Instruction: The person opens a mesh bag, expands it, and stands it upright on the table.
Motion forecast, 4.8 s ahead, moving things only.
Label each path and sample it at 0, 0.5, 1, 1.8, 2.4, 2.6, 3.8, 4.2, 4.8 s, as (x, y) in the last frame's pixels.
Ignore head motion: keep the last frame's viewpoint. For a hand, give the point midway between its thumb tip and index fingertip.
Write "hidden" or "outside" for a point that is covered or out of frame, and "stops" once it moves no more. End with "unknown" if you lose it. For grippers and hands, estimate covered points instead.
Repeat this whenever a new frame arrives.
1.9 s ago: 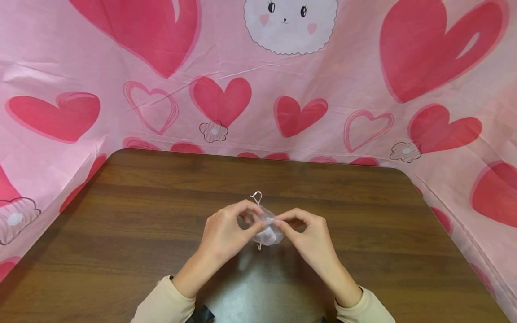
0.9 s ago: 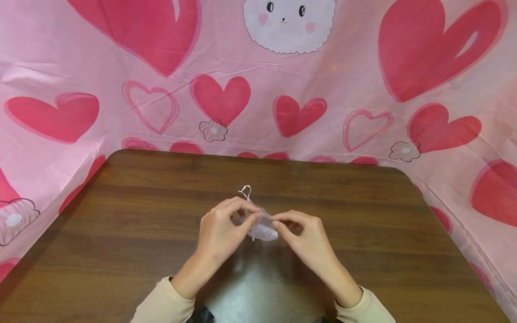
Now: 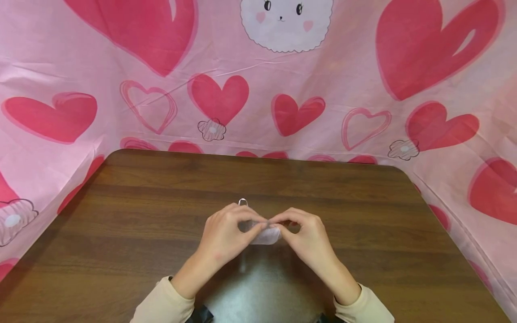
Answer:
small white mesh drawstring bag: (266, 233) (263, 230) (262, 238) (255, 222) (258, 221) (258, 220) (262, 217) (264, 226) (262, 228)
left hand: (266, 226) (260, 221) (264, 228) (252, 213) (251, 212) (251, 211) (256, 207) (261, 213) (257, 214)
right hand: (271, 226) (272, 226) (270, 226) (270, 222) (264, 229) (264, 227) (275, 214) (273, 216) (270, 217)

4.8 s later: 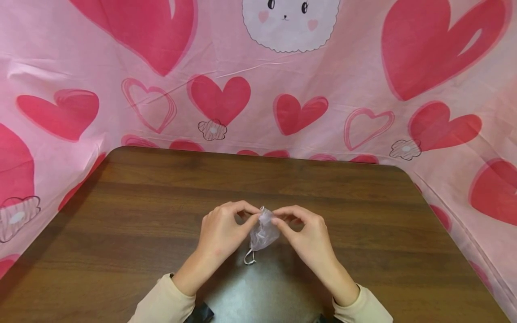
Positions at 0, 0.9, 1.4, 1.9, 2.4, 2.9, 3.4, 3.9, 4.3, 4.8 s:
left hand: (260, 217) (258, 213) (264, 216) (270, 222) (265, 220) (263, 220) (266, 224) (262, 224) (262, 220) (258, 218)

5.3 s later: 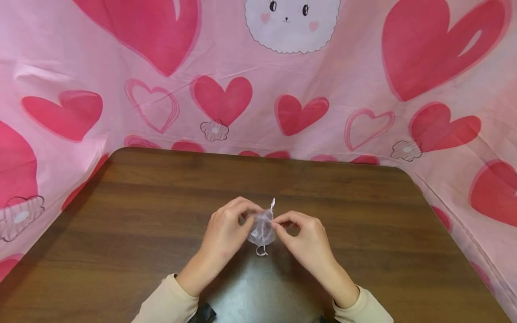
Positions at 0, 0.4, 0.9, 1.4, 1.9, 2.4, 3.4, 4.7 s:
left hand: (257, 215) (260, 218) (262, 221) (268, 223) (262, 219) (261, 220) (258, 217) (258, 225)

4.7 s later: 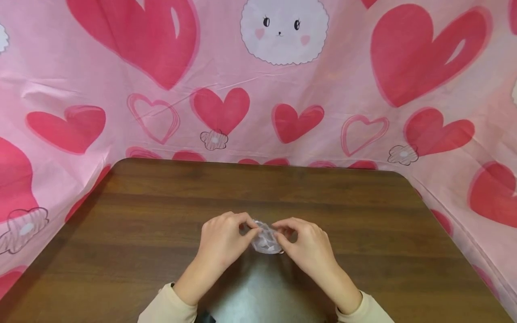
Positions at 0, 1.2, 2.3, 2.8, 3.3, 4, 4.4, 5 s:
small white mesh drawstring bag: (266, 238) (265, 236) (266, 230) (267, 237) (262, 227) (265, 224) (266, 235) (264, 232)
left hand: (258, 232) (255, 227) (259, 229) (257, 231) (248, 221) (252, 219) (261, 225) (256, 225)

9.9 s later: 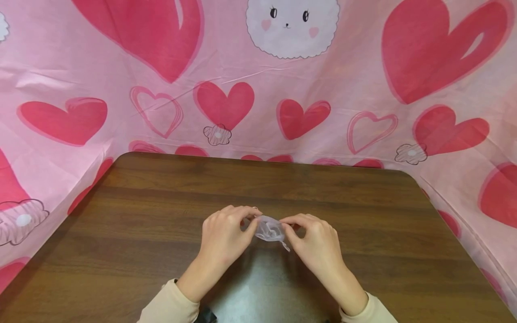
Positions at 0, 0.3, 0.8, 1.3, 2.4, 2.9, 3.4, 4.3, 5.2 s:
small white mesh drawstring bag: (269, 229) (270, 230) (269, 232) (267, 226) (268, 215) (275, 214) (271, 222) (267, 235) (265, 238)
left hand: (256, 218) (259, 220) (261, 222) (253, 213) (253, 207) (257, 218) (248, 213) (265, 222) (264, 224)
right hand: (283, 226) (283, 226) (280, 225) (285, 220) (290, 218) (298, 211) (290, 218) (282, 229) (277, 227)

